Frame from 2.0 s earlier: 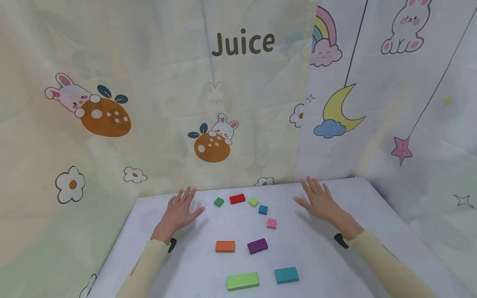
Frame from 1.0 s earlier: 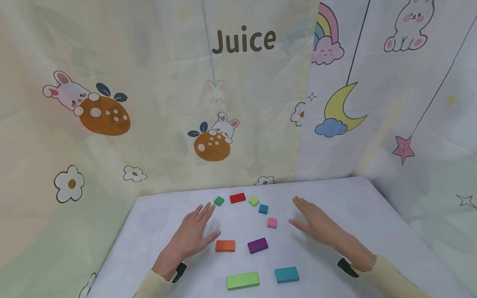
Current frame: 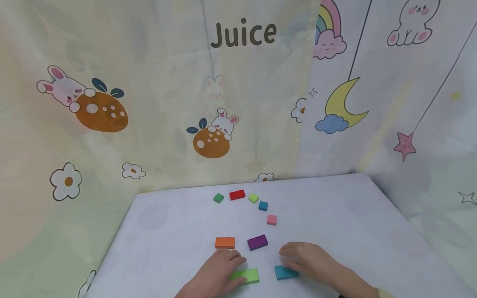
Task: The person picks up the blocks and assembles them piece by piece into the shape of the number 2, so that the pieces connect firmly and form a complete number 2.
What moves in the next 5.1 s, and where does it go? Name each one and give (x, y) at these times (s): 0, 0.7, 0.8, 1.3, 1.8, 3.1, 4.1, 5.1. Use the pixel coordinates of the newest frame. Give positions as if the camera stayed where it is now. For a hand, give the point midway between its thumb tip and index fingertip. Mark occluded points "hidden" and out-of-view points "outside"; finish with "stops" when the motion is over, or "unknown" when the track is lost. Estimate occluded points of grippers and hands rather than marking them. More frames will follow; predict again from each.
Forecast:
long light green block: (243, 277) (243, 277) (243, 277) (243, 275) (245, 271) (250, 264) stops
teal rectangular block: (286, 272) (286, 271) (286, 271) (284, 269) (279, 263) (274, 259) stops
left hand: (249, 276) (246, 283) (246, 283) (247, 282) (249, 275) (254, 268) stops
right hand: (284, 264) (288, 275) (288, 276) (287, 275) (282, 268) (276, 263) stops

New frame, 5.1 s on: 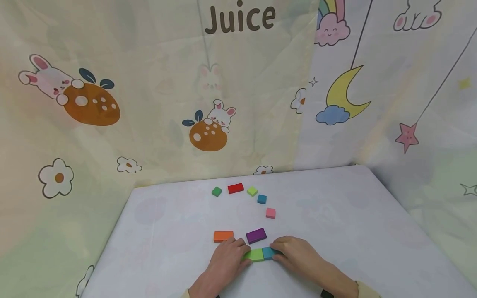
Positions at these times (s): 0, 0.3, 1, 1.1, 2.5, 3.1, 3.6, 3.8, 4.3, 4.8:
left hand: (253, 261) (252, 261) (252, 260) (252, 260) (226, 238) (225, 238) (228, 233) (227, 232) (229, 238) (234, 239)
right hand: (274, 257) (273, 257) (273, 257) (273, 257) (260, 260) stops

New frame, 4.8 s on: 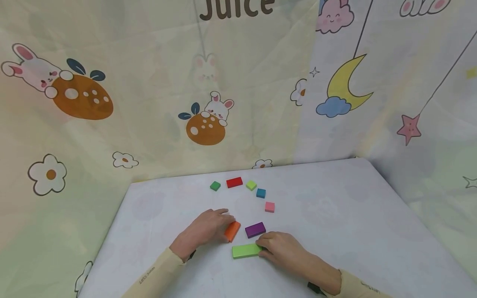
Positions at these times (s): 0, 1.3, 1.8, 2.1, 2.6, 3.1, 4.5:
right hand: (259, 254) (260, 254) (260, 253) (260, 253) (260, 253) (259, 253) (265, 232)

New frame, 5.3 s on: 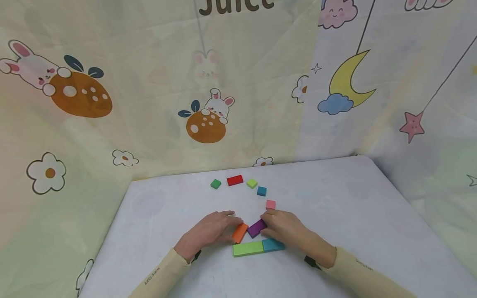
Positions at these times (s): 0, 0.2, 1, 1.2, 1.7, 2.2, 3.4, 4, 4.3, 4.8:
purple rectangular block: (257, 228) (257, 228) (257, 227) (258, 224) (256, 219) (253, 217) (250, 215) stops
right hand: (263, 230) (260, 233) (259, 234) (260, 232) (258, 225) (254, 221) (251, 220) stops

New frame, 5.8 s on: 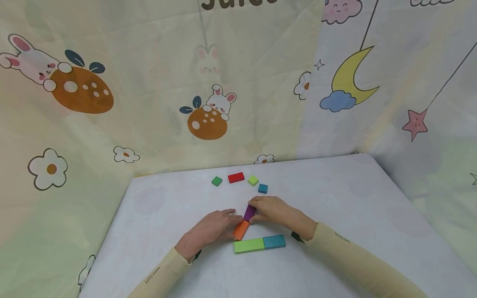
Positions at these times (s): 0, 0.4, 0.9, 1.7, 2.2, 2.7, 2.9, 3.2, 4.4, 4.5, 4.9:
left hand: (241, 232) (241, 232) (241, 232) (241, 233) (241, 233) (241, 233) (241, 233) (241, 233) (241, 232) (240, 231) (247, 224)
right hand: (251, 216) (251, 215) (250, 215) (250, 215) (249, 214) (250, 215) (250, 215) (250, 215) (264, 207) (265, 207) (269, 207)

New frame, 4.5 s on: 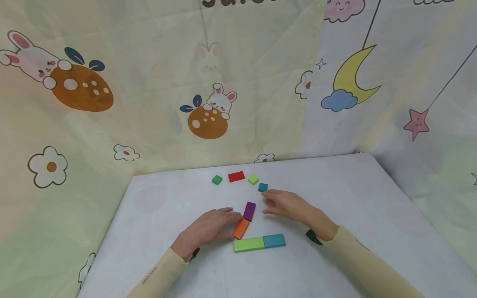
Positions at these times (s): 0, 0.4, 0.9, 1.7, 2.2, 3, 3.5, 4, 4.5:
small pink square block: (271, 202) (272, 201) (272, 200) (272, 200) (272, 200) (266, 199) (261, 197) (256, 197) (253, 197)
left hand: (240, 230) (247, 223) stops
right hand: (265, 206) (270, 206) (274, 205) (277, 202) (275, 201) (271, 201) (266, 201) (260, 201) (258, 201)

